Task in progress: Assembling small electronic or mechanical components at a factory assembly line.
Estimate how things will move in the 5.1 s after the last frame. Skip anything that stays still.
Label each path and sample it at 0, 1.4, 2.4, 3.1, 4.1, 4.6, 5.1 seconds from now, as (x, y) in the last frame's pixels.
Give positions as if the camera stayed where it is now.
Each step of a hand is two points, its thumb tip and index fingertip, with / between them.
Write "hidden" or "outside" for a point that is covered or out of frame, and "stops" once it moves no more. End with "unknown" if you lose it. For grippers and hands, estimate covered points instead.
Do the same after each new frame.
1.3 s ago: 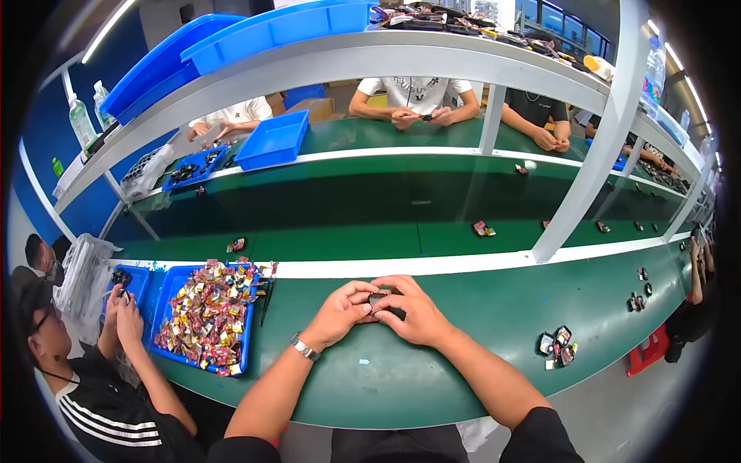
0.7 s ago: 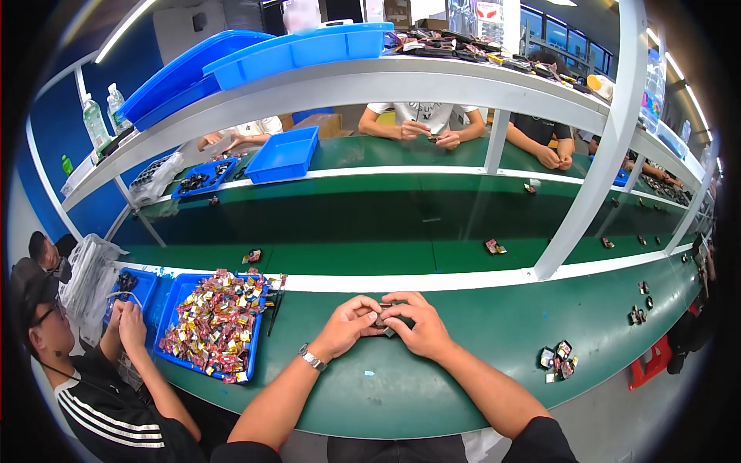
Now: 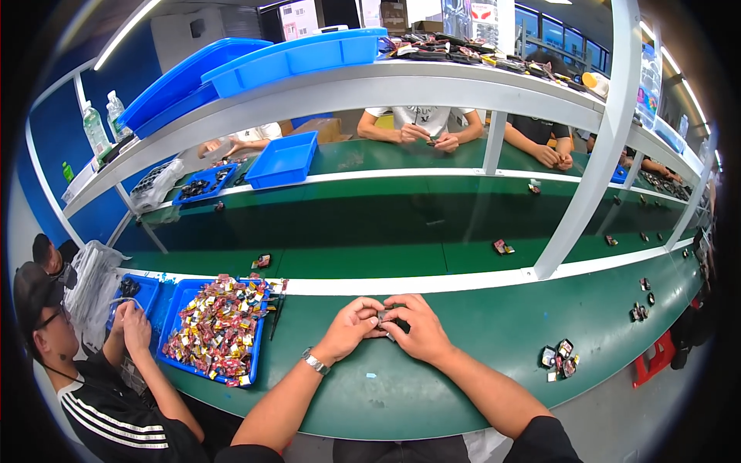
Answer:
small black casing with circuit board: (388, 322) (389, 317) (390, 314) (381, 312) (376, 311) (414, 278) (446, 249)
small black casing with circuit board: (262, 262) (262, 262) (262, 262) (262, 262) (262, 262) (262, 262) (324, 269)
left hand: (378, 320)/(382, 311) (375, 315)/(378, 305) (374, 317)/(377, 306) (373, 312)/(378, 301) (369, 310)/(373, 296) (364, 304)/(364, 301) (346, 297)/(343, 294)
right hand: (387, 326)/(387, 318) (385, 325)/(379, 316) (385, 324)/(379, 315) (386, 317)/(385, 306) (376, 319)/(380, 305) (397, 256)/(404, 228) (347, 277)/(344, 245)

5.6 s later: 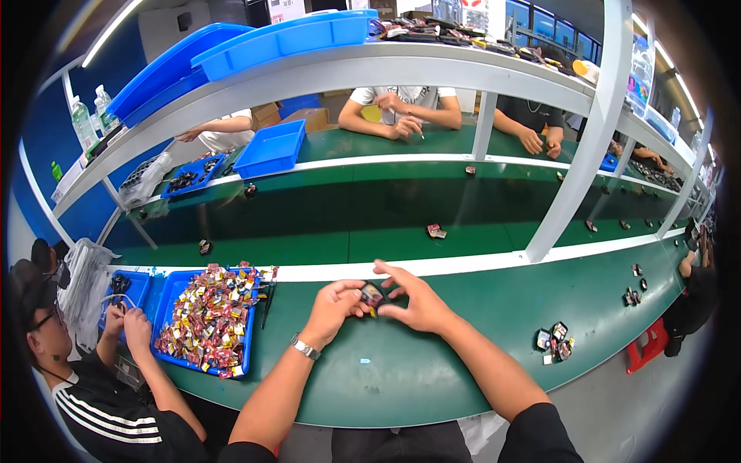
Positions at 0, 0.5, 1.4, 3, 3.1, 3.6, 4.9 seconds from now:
left hand: (358, 292)/(364, 287) (364, 301)/(368, 294) (364, 308)/(369, 287) (360, 299)/(368, 291) (361, 299)/(368, 291) (358, 299)/(362, 290) (353, 299)/(356, 291)
right hand: (383, 310)/(378, 262) (382, 301)/(377, 290) (378, 308)/(377, 302) (371, 310)/(365, 301) (371, 310)/(365, 301) (370, 309)/(363, 300) (365, 310)/(358, 298)

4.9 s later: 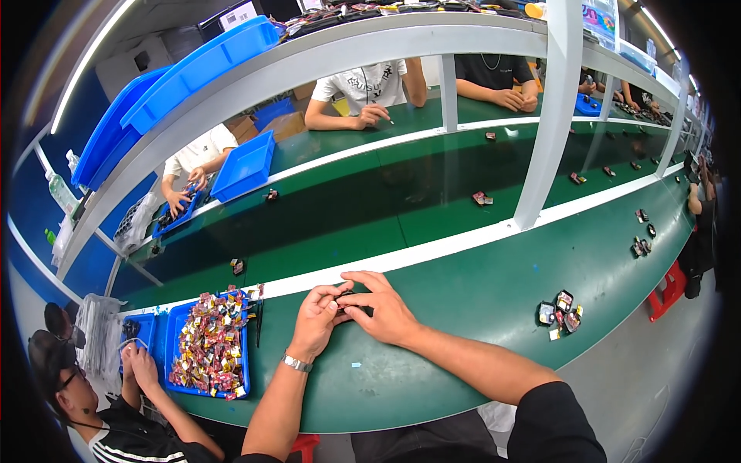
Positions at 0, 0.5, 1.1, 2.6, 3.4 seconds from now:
small black casing with circuit board: (346, 302) (346, 300) (348, 295) (353, 291) (410, 213)
left hand: (336, 301)/(338, 292) (339, 299)/(341, 289) (344, 298)/(344, 287) (345, 301)/(344, 284) (350, 302)/(351, 300)
right hand: (349, 311)/(340, 300) (354, 305)/(351, 297) (353, 303)/(354, 295) (353, 312)/(348, 293) (288, 252)/(305, 228)

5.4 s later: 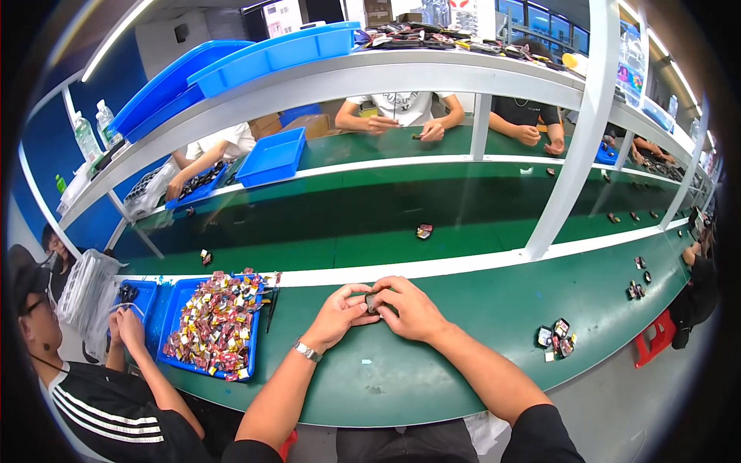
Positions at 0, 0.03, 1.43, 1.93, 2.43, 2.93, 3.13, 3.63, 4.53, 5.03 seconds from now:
small black casing with circuit board: (373, 303) (372, 303) (373, 303) (369, 302) (371, 299) (369, 300) (368, 300) (370, 300) (396, 245) (415, 240)
left hand: (367, 304)/(371, 290) (367, 304)/(370, 290) (365, 303)/(371, 292) (361, 301)/(366, 290) (362, 301)/(367, 289) (363, 299)/(368, 288) (363, 300)/(367, 289) (364, 297)/(368, 290) (357, 296)/(355, 279) (365, 298)/(368, 288)
right hand: (382, 310)/(380, 304) (382, 313)/(379, 306) (376, 309)/(373, 304) (369, 310)/(364, 302) (371, 309)/(365, 302) (374, 303)/(373, 296) (373, 304)/(373, 296) (372, 304)/(372, 296) (391, 234)/(394, 233) (543, 306)/(540, 297)

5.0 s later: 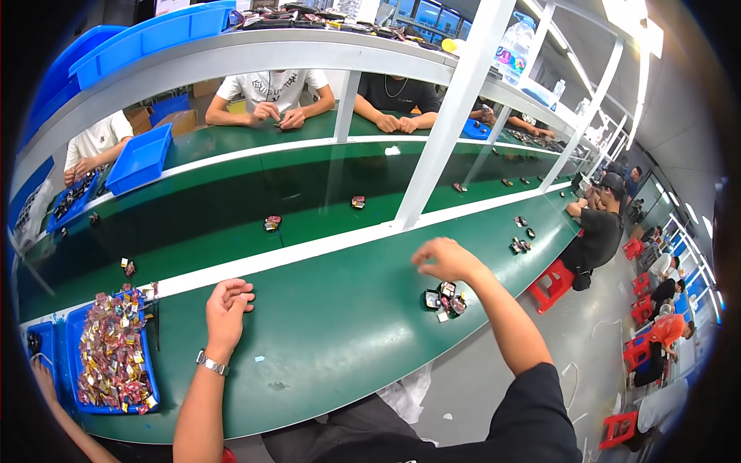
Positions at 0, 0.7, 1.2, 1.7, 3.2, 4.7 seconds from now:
small black casing with circuit board: (433, 300) (297, 288) (256, 306) (249, 299) (255, 303) (259, 303)
left hand: (242, 295)/(243, 284) (262, 299)/(266, 284) (251, 301)/(252, 283) (242, 297)/(247, 286) (255, 303)/(259, 288) (256, 306)/(261, 300)
right hand: (423, 272)/(418, 264) (306, 278)/(304, 272) (271, 290)/(267, 282) (278, 303)/(269, 291) (268, 298)/(266, 293) (271, 304)/(271, 297)

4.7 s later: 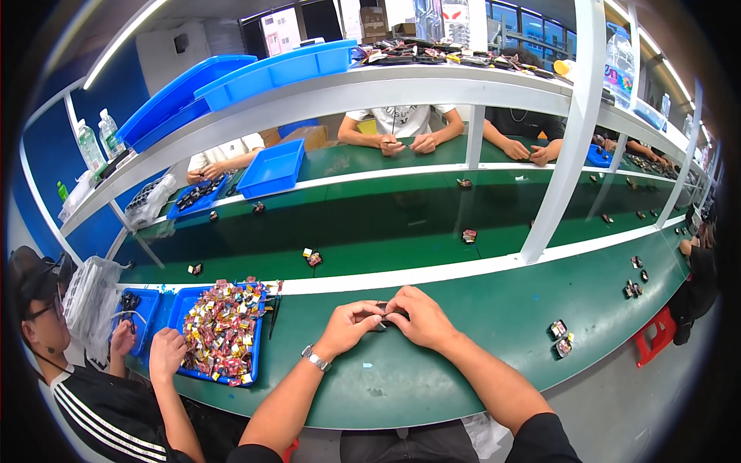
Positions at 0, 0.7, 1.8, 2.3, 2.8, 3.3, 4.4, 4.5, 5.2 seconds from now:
left hand: (377, 317)/(383, 312) (374, 311)/(376, 309) (375, 316)/(379, 317) (374, 314)/(380, 305) (370, 312)/(375, 300) stops
right hand: (392, 317)/(393, 311) (389, 318)/(387, 311) (386, 323)/(385, 317) (385, 322)/(386, 315) (381, 317)/(378, 309) (378, 316)/(374, 309) (380, 310)/(384, 297) stops

